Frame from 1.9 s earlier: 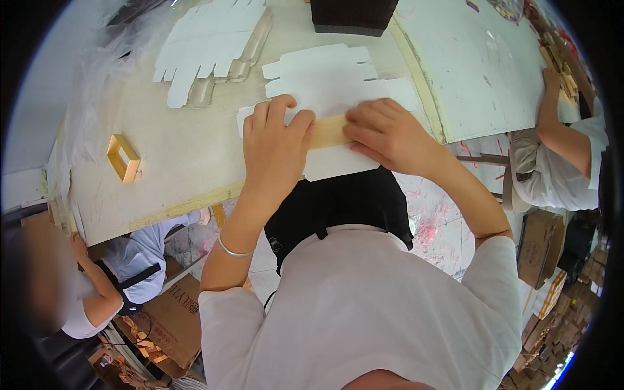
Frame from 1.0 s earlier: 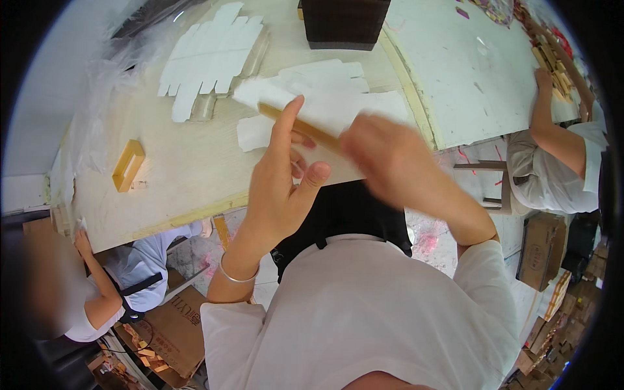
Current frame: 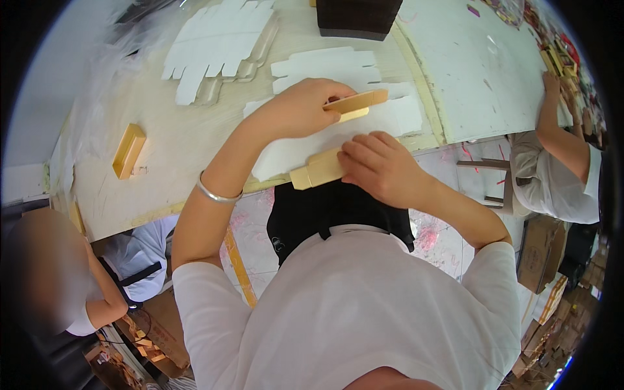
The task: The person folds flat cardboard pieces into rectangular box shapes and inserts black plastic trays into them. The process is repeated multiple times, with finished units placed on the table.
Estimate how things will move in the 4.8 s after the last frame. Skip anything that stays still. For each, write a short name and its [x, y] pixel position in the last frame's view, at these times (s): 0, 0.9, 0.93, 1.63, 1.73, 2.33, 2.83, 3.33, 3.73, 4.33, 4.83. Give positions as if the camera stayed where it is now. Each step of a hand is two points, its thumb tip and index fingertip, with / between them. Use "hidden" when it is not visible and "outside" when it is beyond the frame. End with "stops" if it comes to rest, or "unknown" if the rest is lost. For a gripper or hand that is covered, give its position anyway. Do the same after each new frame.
gold and white cardboard box: [330, 139] [333, 130] [334, 129] [336, 127] [334, 127] [333, 110] [334, 115] [348, 134] [338, 134] [329, 122] [326, 122]
left hand: [336, 115]/[353, 101] [317, 155]/[334, 127] [321, 162]/[337, 136] [341, 159]/[335, 155] [340, 160]/[335, 154] [333, 146]/[327, 123] [330, 161]/[322, 151] [321, 157]/[340, 101] [339, 181]/[334, 156] [338, 164]/[340, 157] [338, 171]/[336, 167]
right hand: [350, 175]/[349, 162] [362, 162]/[354, 151] [363, 164]/[356, 151] [368, 184]/[346, 151] [373, 188]/[347, 160] [353, 156]/[349, 140] [358, 149]/[356, 143] [376, 154]/[373, 123] [379, 180]/[364, 150] [351, 167]/[359, 148] [374, 186]/[358, 168]

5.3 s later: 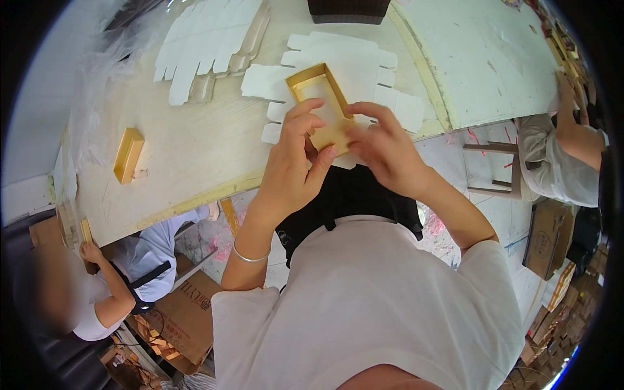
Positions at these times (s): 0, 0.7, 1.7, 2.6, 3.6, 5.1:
gold and white cardboard box: [322, 109] [322, 107] [331, 119] [356, 142] hidden hidden
black plastic tray: hidden outside [406, 102] [359, 121] hidden hidden
gold and white cardboard box: [353, 83] [353, 83] [353, 83] [353, 83] [337, 97] [338, 97]
left hand: [337, 146]/[325, 123] [308, 143]/[320, 76] [337, 146]/[328, 77] [335, 152]/[346, 92] [346, 166]/[322, 104] [317, 101]/[309, 90]
right hand: [353, 152]/[349, 137] [372, 140]/[365, 137] [431, 66]/[415, 54] [411, 127]/[388, 110] [392, 154]/[379, 103] [351, 99]/[353, 97]

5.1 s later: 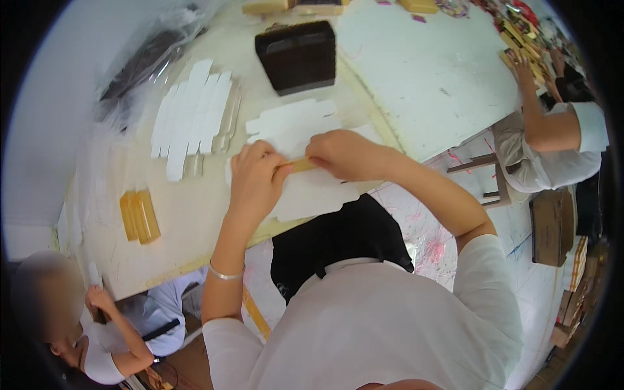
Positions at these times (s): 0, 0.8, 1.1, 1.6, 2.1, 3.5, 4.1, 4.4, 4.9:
gold and white cardboard box: [302, 164] [308, 193] [295, 194] [296, 187] [297, 193] [308, 191] [297, 180] [297, 181] [305, 173]
left hand: [289, 167]/[281, 159] [301, 172]/[312, 149] [307, 168]/[320, 144] [307, 217]/[295, 203] [277, 190]/[280, 149] [324, 221]/[313, 216] [315, 206]/[304, 190] [322, 211]/[314, 205] [309, 213]/[301, 204]
right hand: [318, 160]/[319, 158] [342, 220]/[338, 213] [323, 207]/[317, 197] [320, 204]/[320, 198] [330, 212]/[319, 206] [339, 223]/[324, 207] [325, 214]/[319, 186] [332, 215]/[324, 204] [335, 198]/[322, 194]

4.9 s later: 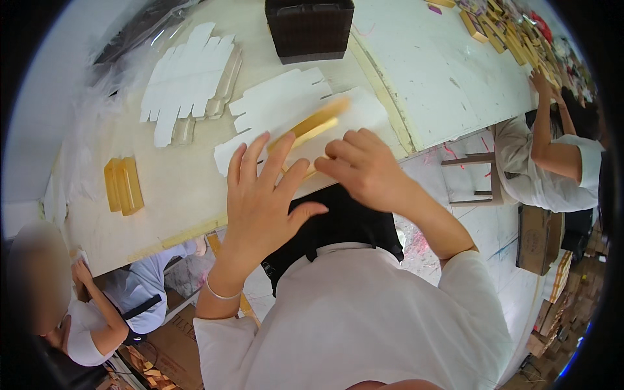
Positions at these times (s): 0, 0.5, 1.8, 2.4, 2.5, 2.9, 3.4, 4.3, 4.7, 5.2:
gold and white cardboard box: [307, 144] [312, 160] [304, 150] [303, 147] [305, 163] [306, 146] [315, 153] [317, 175] [319, 185] hidden
black plastic tray: hidden hidden hidden hidden hidden [306, 3] [332, 62] [317, 156] [317, 167] hidden
gold and white cardboard box: [288, 102] [288, 102] [288, 102] [288, 102] [288, 102] [288, 102] [288, 102] [288, 102] [288, 102] [294, 132]
left hand: [304, 190]/[297, 179] [295, 197]/[305, 177] [320, 189]/[312, 164] [320, 200]/[313, 175] [302, 192]/[297, 149] [293, 178]/[278, 125] [300, 184]/[279, 129] [299, 189]/[295, 132] [297, 193]/[283, 132] [302, 196]/[293, 159]
right hand: [334, 176]/[321, 170] [362, 168]/[334, 164] [336, 183]/[331, 173] [335, 187]/[333, 184] [343, 186]/[335, 181] [354, 19]/[342, 5] [375, 52]/[366, 45] [364, 155]/[337, 140] [362, 184]/[339, 154] [366, 164]/[348, 127]

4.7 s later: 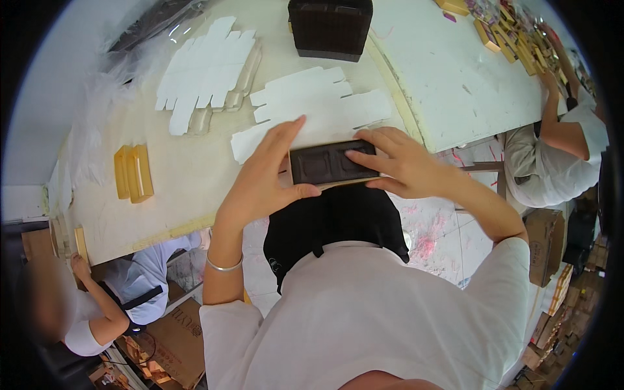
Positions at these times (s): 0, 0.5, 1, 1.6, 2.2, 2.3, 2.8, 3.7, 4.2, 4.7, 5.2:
gold and white cardboard box: [312, 109] [312, 128] [313, 129] [316, 140] [305, 113] [305, 117] [323, 168] [312, 153] [327, 160] [324, 163] [317, 151]
left hand: [312, 187]/[302, 127] [317, 191]/[310, 154] [310, 177]/[301, 157] [311, 157]/[306, 143] [317, 156]/[298, 129] [316, 155]/[298, 128] [305, 136]/[311, 117] [304, 142]/[315, 121] [317, 192]/[323, 168] [332, 202]/[324, 190] [327, 176]/[321, 174]
right hand: [376, 182]/[355, 151] [381, 163]/[365, 125] [359, 149]/[359, 144] [353, 155]/[344, 144] [344, 135]/[344, 128] [339, 154]/[339, 141] [367, 199]/[361, 190] [323, 164]/[317, 165] [353, 182]/[348, 172] [333, 201]/[350, 188] [356, 191]/[330, 172]

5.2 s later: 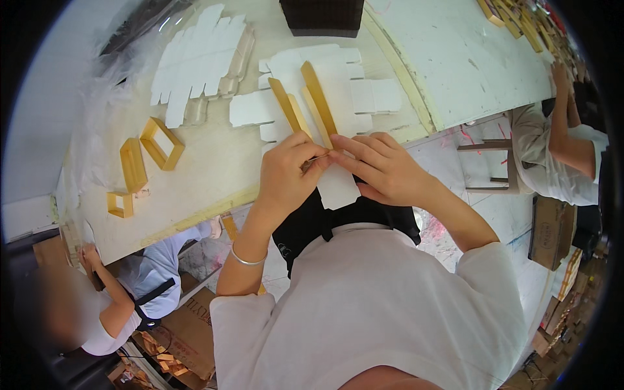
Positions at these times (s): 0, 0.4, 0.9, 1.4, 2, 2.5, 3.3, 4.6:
gold and white cardboard box: [317, 132] [309, 112] [309, 114] [336, 144] [313, 126] [315, 112] [309, 107] [327, 117]
left hand: [330, 157]/[323, 156] [321, 145]/[311, 125] [319, 159]/[312, 156] [300, 161]/[297, 153] [319, 178]/[312, 157] [334, 151]/[326, 143] [325, 143]/[306, 111] [331, 156]/[320, 138]
right hand: [361, 172]/[332, 154] [329, 148]/[325, 130] [340, 158]/[329, 150] [352, 131]/[336, 109] [354, 156]/[347, 149] [348, 151]/[332, 136] [341, 140]/[328, 120] [352, 94]/[335, 81]

